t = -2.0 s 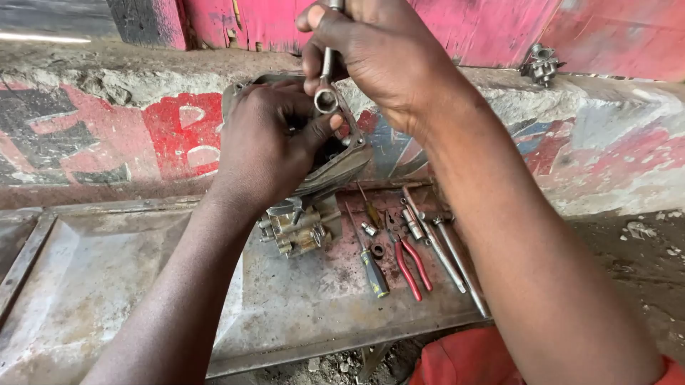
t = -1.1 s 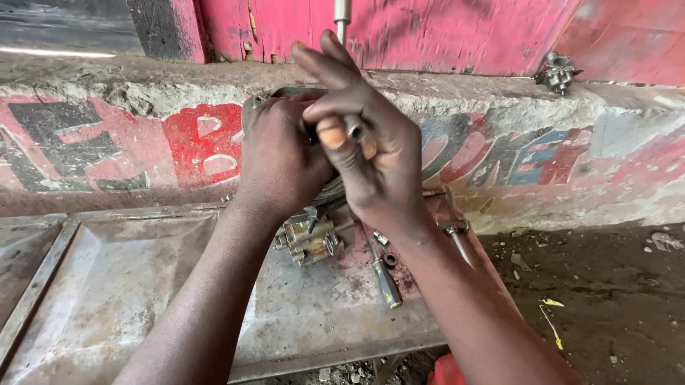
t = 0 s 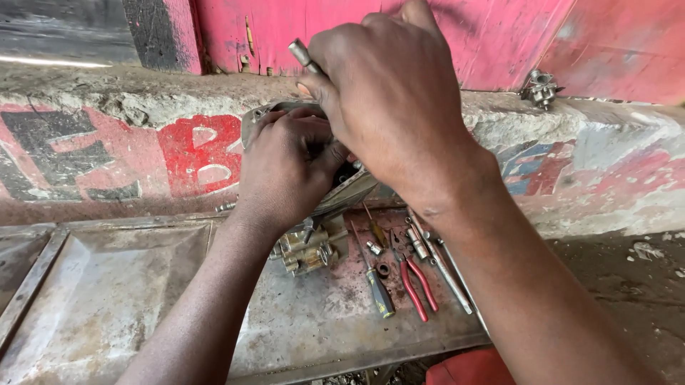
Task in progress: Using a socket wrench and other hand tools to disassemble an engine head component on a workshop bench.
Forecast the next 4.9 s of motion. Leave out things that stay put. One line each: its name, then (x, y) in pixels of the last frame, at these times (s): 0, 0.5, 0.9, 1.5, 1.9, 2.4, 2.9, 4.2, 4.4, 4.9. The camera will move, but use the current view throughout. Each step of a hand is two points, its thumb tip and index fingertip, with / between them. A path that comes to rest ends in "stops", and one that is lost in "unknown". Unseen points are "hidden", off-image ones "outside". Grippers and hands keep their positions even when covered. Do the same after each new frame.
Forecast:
Y-shaped metal socket wrench: (310, 64) (347, 122) (340, 110) (406, 62) (351, 113) (338, 110) (313, 74) (351, 109) (355, 112) (326, 134)
left hand: (355, 138)/(345, 150) (345, 141)/(335, 149) (356, 138)/(343, 147) (326, 153)/(314, 169) (340, 141)/(334, 157) (353, 144)/(322, 146) (356, 139)/(337, 153) (361, 150)/(334, 157) (362, 149)/(336, 153) (333, 152)/(328, 136)
right hand: (300, 83)/(343, 92) (331, 139)/(316, 126) (373, 70)/(352, 58) (331, 123)/(306, 105) (344, 130)/(329, 123) (319, 66)/(308, 80) (327, 96)/(347, 91) (327, 74)/(316, 68) (314, 96)/(309, 91) (338, 136)/(305, 136)

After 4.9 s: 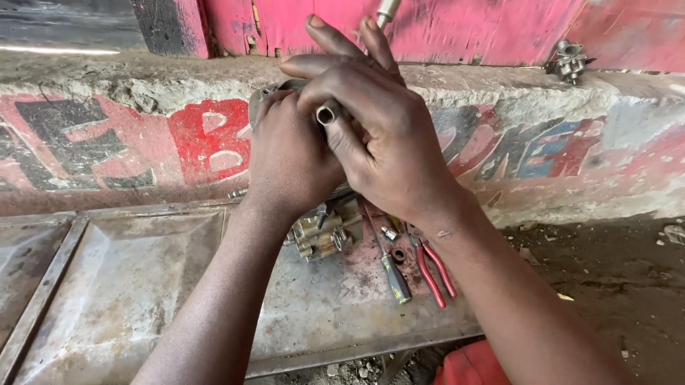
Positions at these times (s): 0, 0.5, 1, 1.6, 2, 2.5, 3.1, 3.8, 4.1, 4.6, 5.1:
Y-shaped metal socket wrench: (330, 109) (372, 69) (347, 90) (297, 41) (373, 91) (341, 91) (352, 89) (357, 114) (347, 86) (371, 90) (348, 112)
left hand: (340, 131)/(334, 114) (376, 124)/(354, 124) (369, 138)/(340, 118) (330, 141)/(339, 140) (360, 121)/(348, 140) (363, 120)/(354, 120) (365, 122)/(333, 126) (356, 117)/(333, 135) (361, 121)/(355, 121) (375, 122)/(355, 140) (336, 124)/(336, 120)
right hand: (344, 112)/(307, 112) (412, 61)/(394, 56) (363, 28)/(341, 18) (312, 65)/(326, 62) (347, 106)/(333, 80) (394, 67)/(367, 66) (300, 61)/(318, 95) (335, 122)/(303, 93) (404, 55)/(381, 40) (335, 60)/(346, 87) (308, 110)/(302, 102)

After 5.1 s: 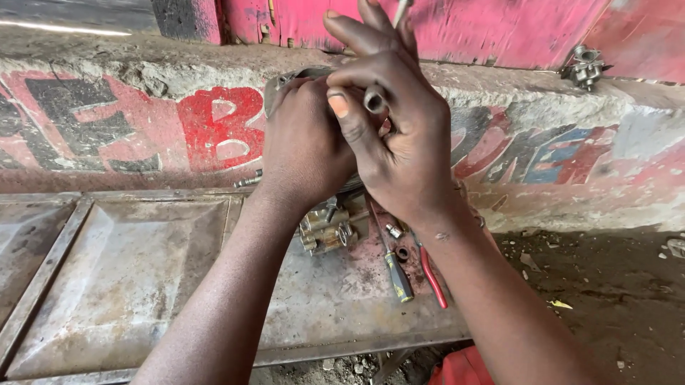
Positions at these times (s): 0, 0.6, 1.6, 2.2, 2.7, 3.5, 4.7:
Y-shaped metal socket wrench: (377, 98) (371, 77) (381, 101) (362, 81) (366, 75) (363, 78) (371, 76)
left hand: (357, 113)/(356, 110) (377, 109)/(352, 122) (367, 115)/(358, 110) (376, 110)/(347, 107) (384, 112)/(359, 125) (382, 104)/(358, 131) (382, 114)/(350, 121)
right hand: (338, 93)/(330, 86) (364, 32)/(345, 30) (354, 106)/(331, 100) (354, 15)/(326, 36) (339, 49)/(361, 62) (406, 69)/(384, 56) (340, 37)/(325, 41)

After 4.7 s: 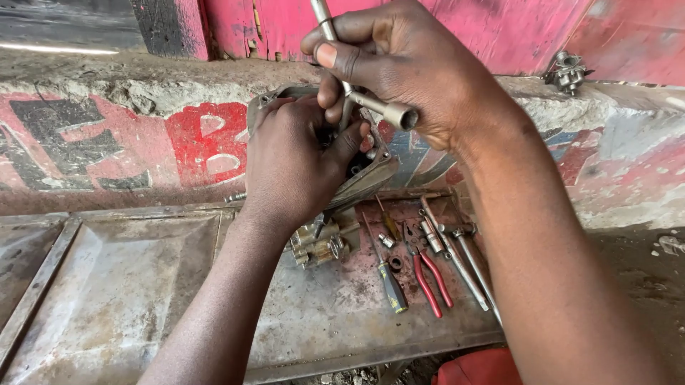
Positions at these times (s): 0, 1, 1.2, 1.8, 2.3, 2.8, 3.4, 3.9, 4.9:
Y-shaped metal socket wrench: (350, 94) (307, 102) (364, 122) (355, 91) (354, 85) (311, 84) (359, 100) (358, 88) (351, 94)
left hand: (364, 129)/(333, 136) (331, 131)/(339, 128) (361, 121)/(344, 138) (361, 129)/(342, 137) (360, 126)/(349, 145) (336, 129)/(327, 132) (381, 134)/(344, 145) (360, 133)/(352, 139) (351, 128)/(346, 137)
right hand: (316, 59)/(303, 61) (300, 113)/(301, 81) (339, 118)/(320, 99) (337, 46)/(316, 59) (325, 84)/(318, 90) (309, 93)/(315, 90) (412, 70)/(374, 59) (354, 89)/(346, 63) (340, 110)/(342, 96)

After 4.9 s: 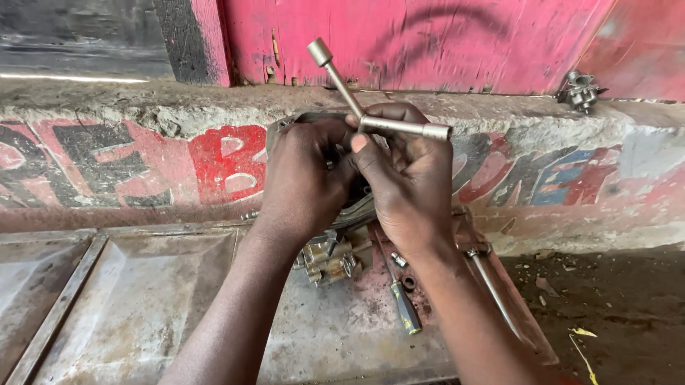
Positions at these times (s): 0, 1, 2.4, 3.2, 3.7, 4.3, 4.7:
Y-shaped metal socket wrench: (363, 121) (361, 121) (352, 125) (362, 128) (366, 126) (368, 134) (361, 132)
left hand: (363, 151)/(359, 160) (353, 153)/(363, 165) (336, 158)/(346, 168) (349, 163)/(347, 164) (348, 166)/(363, 173) (347, 173)/(367, 159) (364, 167)/(354, 173)
right hand: (353, 136)/(355, 123) (346, 132)/(345, 134) (333, 138)/(347, 145) (347, 138)/(357, 155) (348, 140)/(347, 138) (354, 147)/(350, 135) (349, 145)/(359, 171)

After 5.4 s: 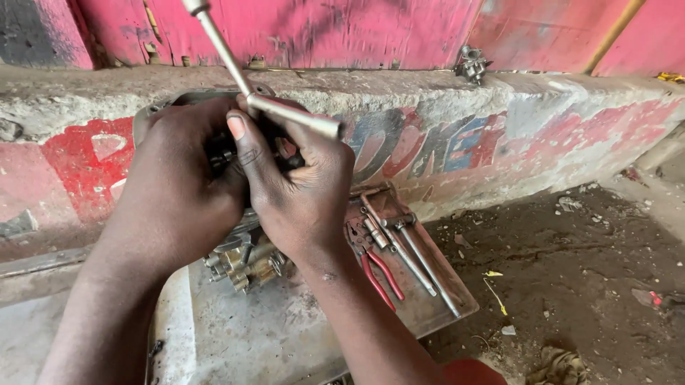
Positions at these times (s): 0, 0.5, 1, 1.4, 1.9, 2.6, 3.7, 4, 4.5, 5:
left hand: (234, 159)/(267, 153) (242, 155)/(255, 148) (252, 153)/(244, 140) (240, 151)/(255, 141) (251, 134)/(251, 146) (260, 136)/(262, 145) (253, 144)/(240, 151) (269, 127)/(241, 158) (253, 152)/(264, 140) (269, 147)/(267, 151)
right hand: (236, 122)/(242, 97) (254, 117)/(239, 97) (246, 117)/(245, 132) (239, 116)/(258, 124) (246, 111)/(238, 120) (254, 116)/(245, 101) (243, 117)/(256, 132) (259, 116)/(240, 112) (244, 126)/(246, 124) (241, 126)/(251, 123)

